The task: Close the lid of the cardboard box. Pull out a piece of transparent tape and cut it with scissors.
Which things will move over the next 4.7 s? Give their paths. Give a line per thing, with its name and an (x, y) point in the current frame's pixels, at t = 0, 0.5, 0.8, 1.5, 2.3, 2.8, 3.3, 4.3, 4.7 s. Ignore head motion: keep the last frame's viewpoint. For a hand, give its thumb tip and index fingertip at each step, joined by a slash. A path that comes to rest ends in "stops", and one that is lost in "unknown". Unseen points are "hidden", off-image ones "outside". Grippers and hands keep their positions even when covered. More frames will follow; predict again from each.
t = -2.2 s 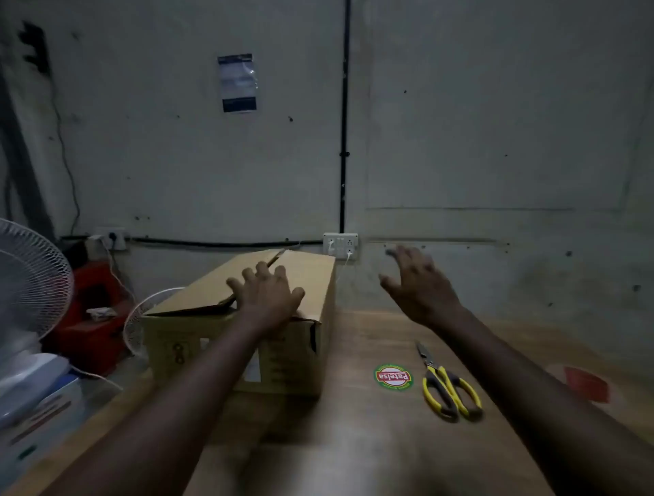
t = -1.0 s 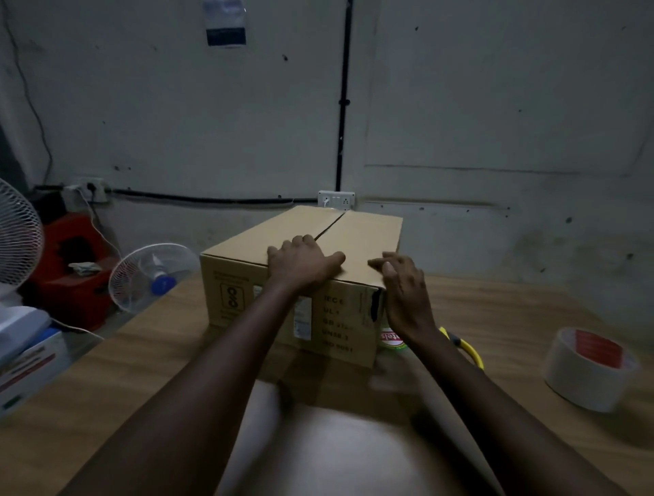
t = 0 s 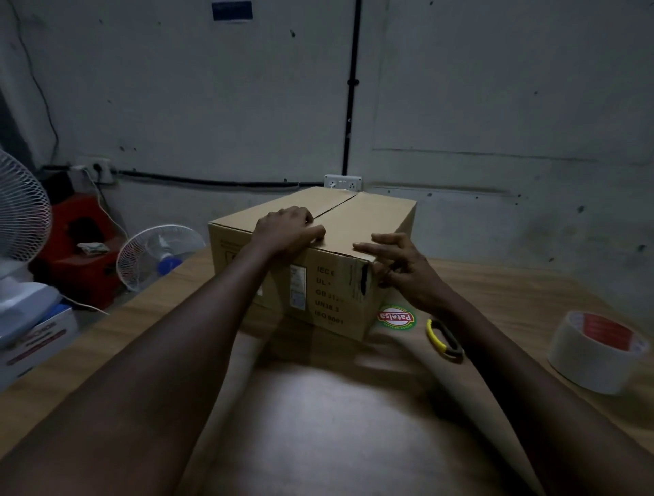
roll of transparent tape: (598, 352) (598, 352) (598, 352) (598, 352) (472, 228) (425, 223) (431, 225) (440, 213) (454, 248)
left hand: (324, 234)/(308, 223) (319, 229)/(308, 222) (318, 231)/(306, 218) (500, 266)/(483, 247) (420, 174)/(425, 165) (397, 173)/(416, 198) (408, 181)/(413, 186) (420, 187)/(434, 183) (383, 159)/(378, 182)
right hand: (368, 261)/(356, 244) (360, 261)/(348, 241) (376, 267)/(350, 242) (521, 298)/(531, 280) (496, 246)/(503, 231) (457, 232)/(454, 220) (459, 230)/(455, 217) (478, 151)/(473, 189) (439, 206)/(456, 223)

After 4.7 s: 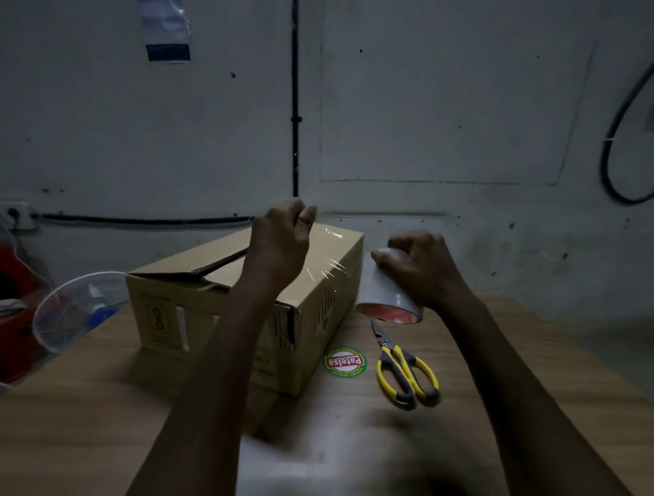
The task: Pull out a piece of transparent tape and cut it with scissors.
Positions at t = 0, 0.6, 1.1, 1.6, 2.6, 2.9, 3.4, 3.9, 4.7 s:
roll of transparent tape: (390, 287) (378, 293) (393, 320) (387, 360) (357, 397) (351, 391) (334, 387) (327, 376) (328, 376)
yellow-handled scissors: (402, 367) (402, 367) (402, 367) (402, 367) (431, 391) (425, 358) (427, 302) (414, 312) (416, 308)
piece of transparent tape: (333, 258) (327, 270) (339, 273) (363, 279) (354, 295) (351, 293) (333, 287) (333, 272) (337, 274)
left hand: (308, 202)/(305, 226) (308, 216)/(299, 231) (318, 220)/(305, 230) (370, 228)/(356, 227) (385, 245)/(364, 235) (380, 243)/(360, 233) (346, 234)/(339, 229) (337, 238)/(345, 225) (341, 244)/(354, 228)
right hand: (370, 247)/(387, 264) (382, 239)/(386, 268) (382, 254)/(390, 282) (389, 311)/(390, 330) (421, 382)/(438, 372) (421, 367)/(430, 350) (406, 328)/(412, 283) (409, 354)/(408, 292) (407, 332)/(408, 282)

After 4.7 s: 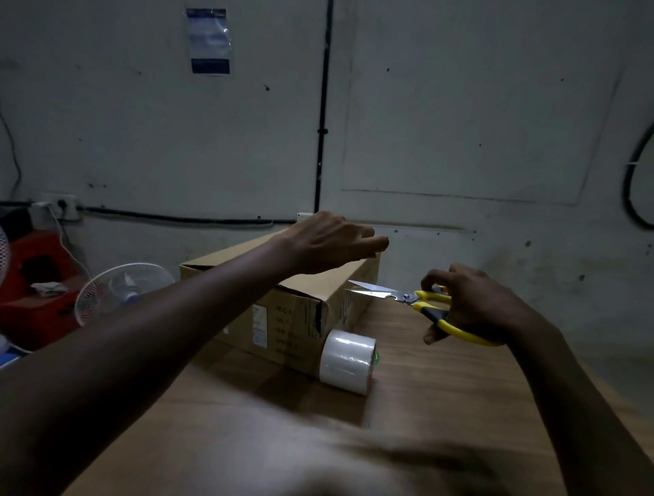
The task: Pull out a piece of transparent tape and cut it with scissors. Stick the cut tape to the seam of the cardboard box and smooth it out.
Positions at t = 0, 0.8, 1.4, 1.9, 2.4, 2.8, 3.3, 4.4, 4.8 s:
roll of transparent tape: (347, 361) (349, 362) (349, 363) (348, 363) (350, 361) (358, 362) (368, 369) (504, 386) (549, 416)
yellow-handled scissors: (425, 307) (426, 318) (434, 327) (422, 353) (438, 361) stops
piece of transparent tape: (361, 276) (365, 276) (365, 277) (362, 278) (365, 281) (369, 279) (377, 295) (438, 306) (486, 336)
left hand: (365, 251)/(377, 239) (374, 252)/(379, 240) (377, 250)/(381, 237) (378, 251)/(379, 241) (381, 250)/(377, 240) (377, 244)/(368, 242) (372, 256)/(368, 260) (440, 261)/(431, 269) (483, 296)/(477, 303)
right hand: (417, 329)/(420, 288) (412, 354)/(414, 296) (421, 362)/(421, 312) (408, 361)/(436, 356) (368, 309)/(371, 295) (374, 299)/(377, 297) (385, 308)/(394, 313) (508, 330)/(515, 293) (538, 355)/(518, 325)

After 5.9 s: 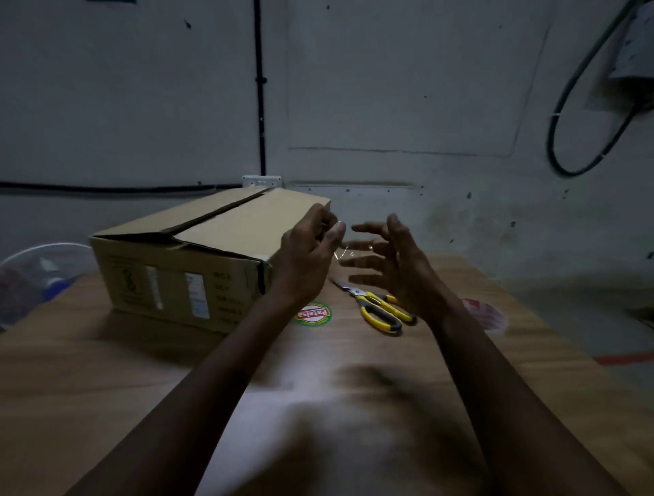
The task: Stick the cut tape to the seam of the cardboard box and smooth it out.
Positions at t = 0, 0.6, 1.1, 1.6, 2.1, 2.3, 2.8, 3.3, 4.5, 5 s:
piece of transparent tape: (349, 253) (272, 274) (277, 277) (273, 286) (274, 285) (274, 286) (274, 287) (274, 295) (259, 285) (256, 282)
left hand: (341, 222)/(334, 233) (259, 246)/(253, 258) (256, 256)/(256, 268) (253, 254)/(253, 265) (259, 258)/(255, 269) (257, 259)/(253, 269) (259, 265)/(255, 272) (262, 268)/(252, 273) (238, 269)/(237, 274) (237, 266)/(238, 270)
right hand: (381, 217)/(351, 231) (293, 276)/(286, 260) (294, 303)/(289, 268) (286, 307)/(281, 266) (288, 307)/(284, 267) (291, 309)/(285, 272) (289, 312)/(288, 284) (294, 315)/(292, 291) (274, 272)/(274, 278) (267, 271)/(275, 263)

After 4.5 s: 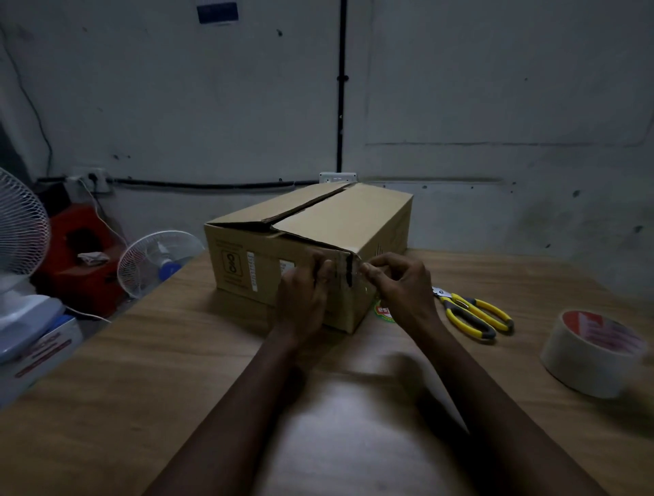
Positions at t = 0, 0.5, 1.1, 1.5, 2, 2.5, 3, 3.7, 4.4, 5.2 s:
piece of transparent tape: (347, 276) (344, 273) (345, 275) (347, 273) (343, 273) (344, 274) (342, 279) (344, 274) (349, 271) (371, 280)
left hand: (329, 259)/(327, 264) (329, 256)/(329, 260) (326, 256)/(328, 262) (328, 254)/(326, 261) (329, 252)/(322, 260) (330, 252)/(313, 268) (330, 258)/(306, 259) (336, 274)/(330, 237) (353, 284)/(330, 243) (380, 260)/(382, 257)
right hand: (361, 264)/(362, 271) (354, 263)/(363, 256) (356, 265)/(365, 251) (357, 263)/(368, 266) (353, 261)/(369, 266) (357, 262)/(368, 263) (356, 261)/(366, 259) (358, 264)/(370, 264) (367, 260)/(372, 261) (378, 277)/(380, 268)

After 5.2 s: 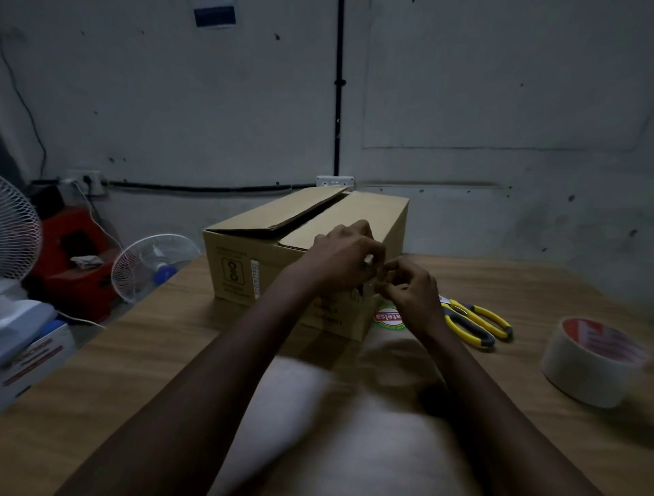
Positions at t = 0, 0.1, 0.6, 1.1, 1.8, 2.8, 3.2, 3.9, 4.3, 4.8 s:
left hand: (377, 267)/(379, 263) (379, 265)/(379, 262) (382, 261)/(385, 249) (385, 273)/(381, 259) (391, 272)/(385, 258) (391, 269)/(393, 238) (385, 245)/(392, 238) (367, 240)/(368, 223) (366, 238)/(366, 222) (361, 237)/(361, 224)
right hand: (375, 283)/(378, 275) (374, 287)/(378, 280) (385, 284)/(383, 287) (378, 279)/(377, 280) (371, 276)/(370, 286) (379, 284)/(380, 286) (377, 273)/(376, 290) (395, 254)/(384, 271) (387, 266)/(377, 295) (388, 254)/(380, 270)

